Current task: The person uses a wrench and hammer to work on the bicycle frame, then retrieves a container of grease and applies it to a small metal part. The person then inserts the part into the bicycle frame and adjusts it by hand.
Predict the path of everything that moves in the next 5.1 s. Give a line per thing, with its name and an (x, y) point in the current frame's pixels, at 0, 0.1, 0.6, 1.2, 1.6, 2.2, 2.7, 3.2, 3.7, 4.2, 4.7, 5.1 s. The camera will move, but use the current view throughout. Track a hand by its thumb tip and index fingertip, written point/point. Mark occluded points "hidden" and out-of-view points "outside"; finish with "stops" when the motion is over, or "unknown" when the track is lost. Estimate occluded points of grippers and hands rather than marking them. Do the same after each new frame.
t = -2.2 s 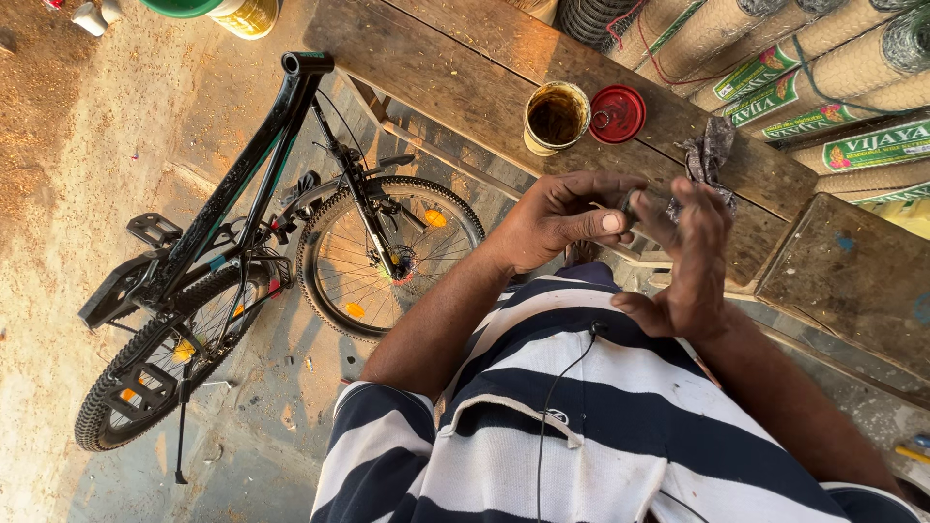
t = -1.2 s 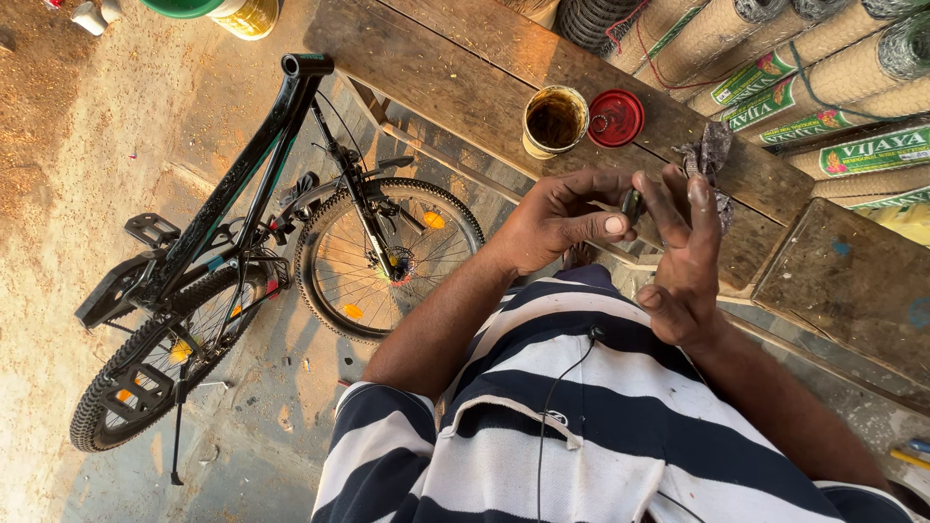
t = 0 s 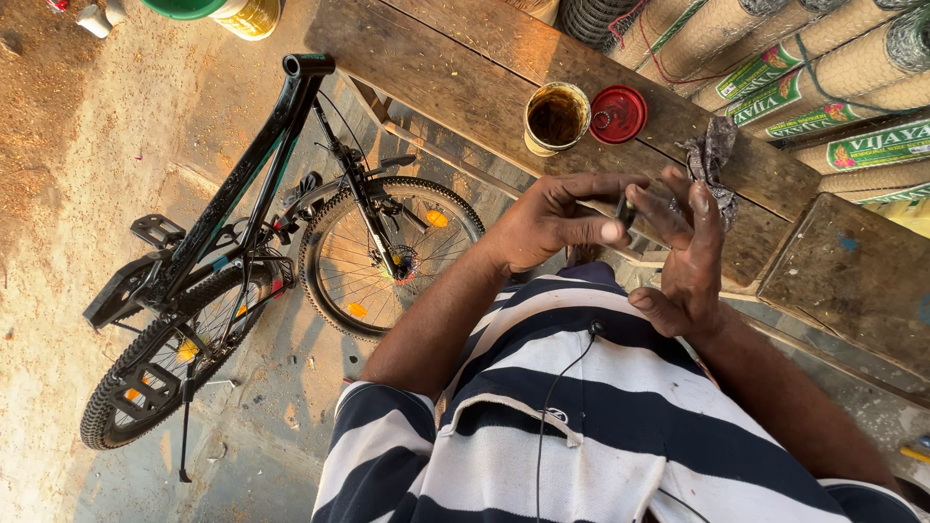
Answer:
small dark metal bearing ring: (626, 211) (623, 212) (621, 210) (618, 207) (617, 209) (612, 208) (625, 234) (639, 194) (618, 169) (618, 169) (618, 169) hidden
left hand: (618, 229)/(641, 180) (614, 237)/(636, 184) (610, 235)/(632, 184) (609, 229)/(630, 176) (606, 226)/(627, 181) (599, 199)/(629, 183) (602, 226)/(621, 180) (499, 293)/(474, 284) (496, 342)/(470, 337) (509, 360)/(485, 352) (530, 373)/(513, 385) (536, 434)/(526, 443)
right hand: (631, 292)/(700, 186) (631, 292)/(699, 186) (633, 292)/(696, 186) (627, 291)/(691, 183) (628, 294)/(687, 184) (640, 287)/(707, 200) (610, 259)/(713, 188) (623, 208)/(653, 147) (610, 188)/(629, 128) (625, 149)/(648, 91) (626, 183)/(615, 135) (614, 232)/(591, 195)

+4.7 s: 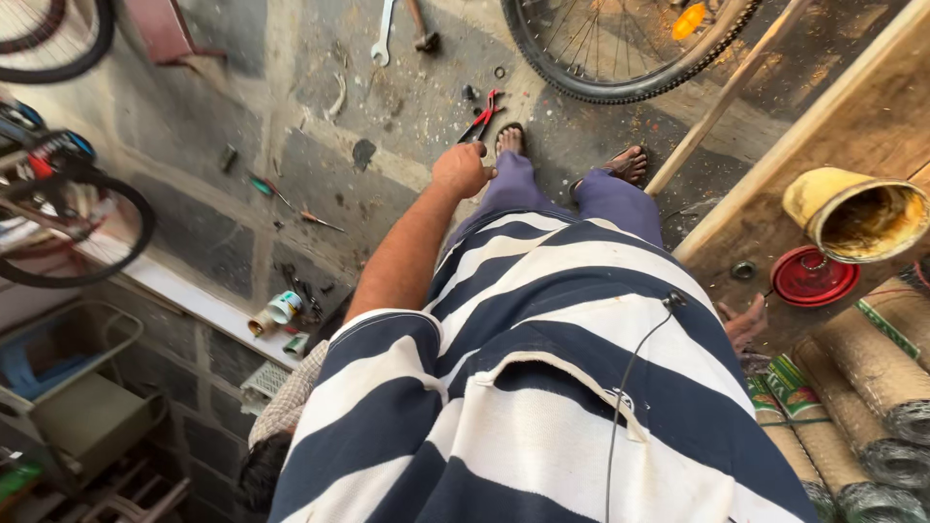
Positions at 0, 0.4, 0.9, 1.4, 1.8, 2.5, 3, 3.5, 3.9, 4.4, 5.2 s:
left hand: (499, 174)/(482, 152) (428, 179)/(415, 166) (386, 186)/(374, 181) (345, 162)/(334, 158) (261, 95)/(254, 99) outside outside outside outside unknown
right hand: (722, 281)/(797, 277) (665, 268)/(724, 250) (623, 196)/(666, 160) (554, 67)/outside outside outside outside outside unknown

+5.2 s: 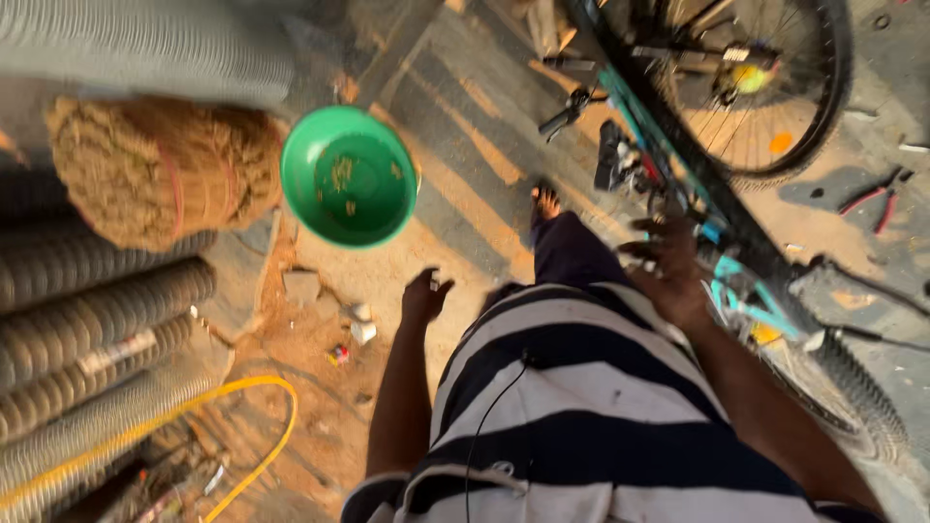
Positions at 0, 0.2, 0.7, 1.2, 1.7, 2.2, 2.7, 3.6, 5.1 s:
left hand: (453, 277)/(437, 265) (438, 237)/(424, 226) (521, 56)/(528, 5) (545, 60)/(573, 15) (553, 56)/(584, 12) (549, 62)/(578, 22) stops
right hand: (628, 273)/(658, 213) (604, 217)/(643, 146) (574, 144)/(644, 99) (553, 72)/(615, 34) (552, 82)/(612, 28) (525, 100)/(579, 42) (534, 98)/(577, 47) (531, 67)/(603, 32) (559, 48)/(560, 35)

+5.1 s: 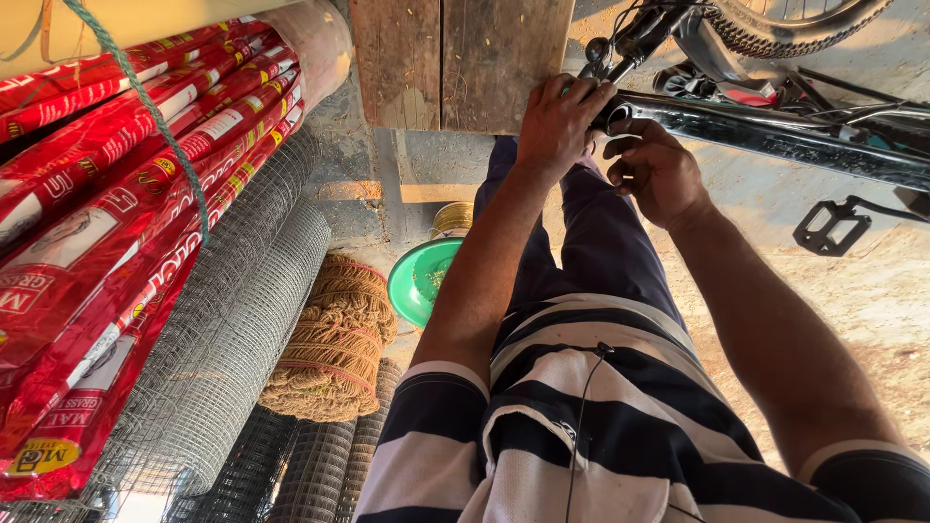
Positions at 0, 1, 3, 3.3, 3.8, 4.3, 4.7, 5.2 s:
left hand: (599, 134)/(613, 78) (597, 137)/(612, 83) outside outside outside outside outside (560, 132)/(563, 82)
right hand: (632, 154)/(616, 127) (621, 169)/(610, 119) (626, 252)/(664, 232) (616, 147)/(645, 96) (541, 40)/outside (536, 57)/(534, 10) (648, 173)/(661, 120) (657, 174)/(638, 118)

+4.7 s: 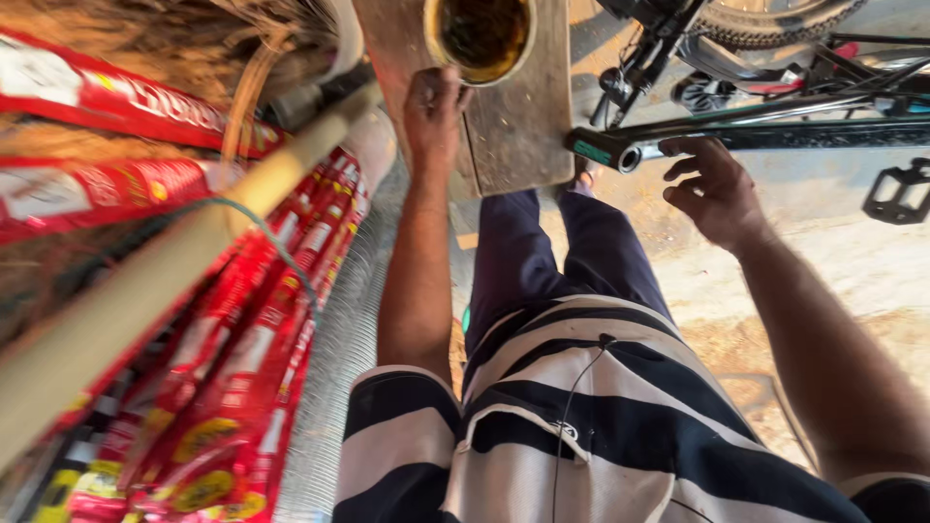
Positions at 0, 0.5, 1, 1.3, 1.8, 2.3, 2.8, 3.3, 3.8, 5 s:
left hand: (447, 67)/(450, 76) (583, 171)/(574, 131) (514, 188)/(484, 129) (512, 190)/(486, 130) (514, 190)/(492, 131) (511, 190)/(494, 128) (506, 198)/(487, 133) (497, 206)/(490, 137) (497, 206)/(489, 135) (598, 163)/(625, 90)
right hand: (668, 195)/(668, 147) (683, 188)/(649, 146) (695, 167)/(650, 147) (683, 183)/(650, 157) (662, 196)/(685, 139) (638, 225)/(675, 150) (612, 217)/(662, 150) (601, 221)/(664, 163) (597, 204)/(663, 158) (609, 210)/(666, 169)

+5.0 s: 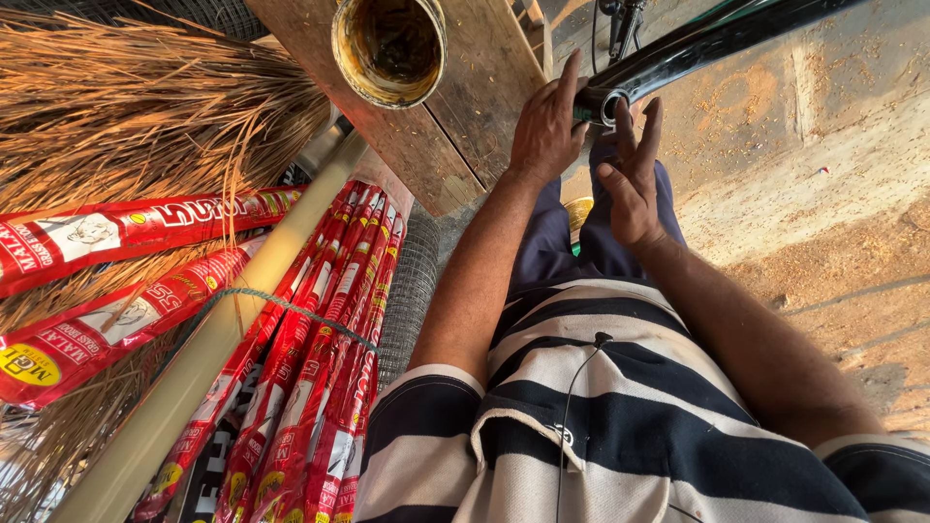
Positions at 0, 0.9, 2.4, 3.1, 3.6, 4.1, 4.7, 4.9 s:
left hand: (591, 118)/(580, 39) (597, 124)/(581, 38) (583, 129)/(559, 52) stops
right hand: (602, 171)/(658, 102) (561, 180)/(625, 106) (636, 149)/(626, 104) (662, 148)/(624, 105) (657, 150)/(628, 117) (638, 172)/(632, 121) (633, 177)/(651, 98) (611, 198)/(634, 110)

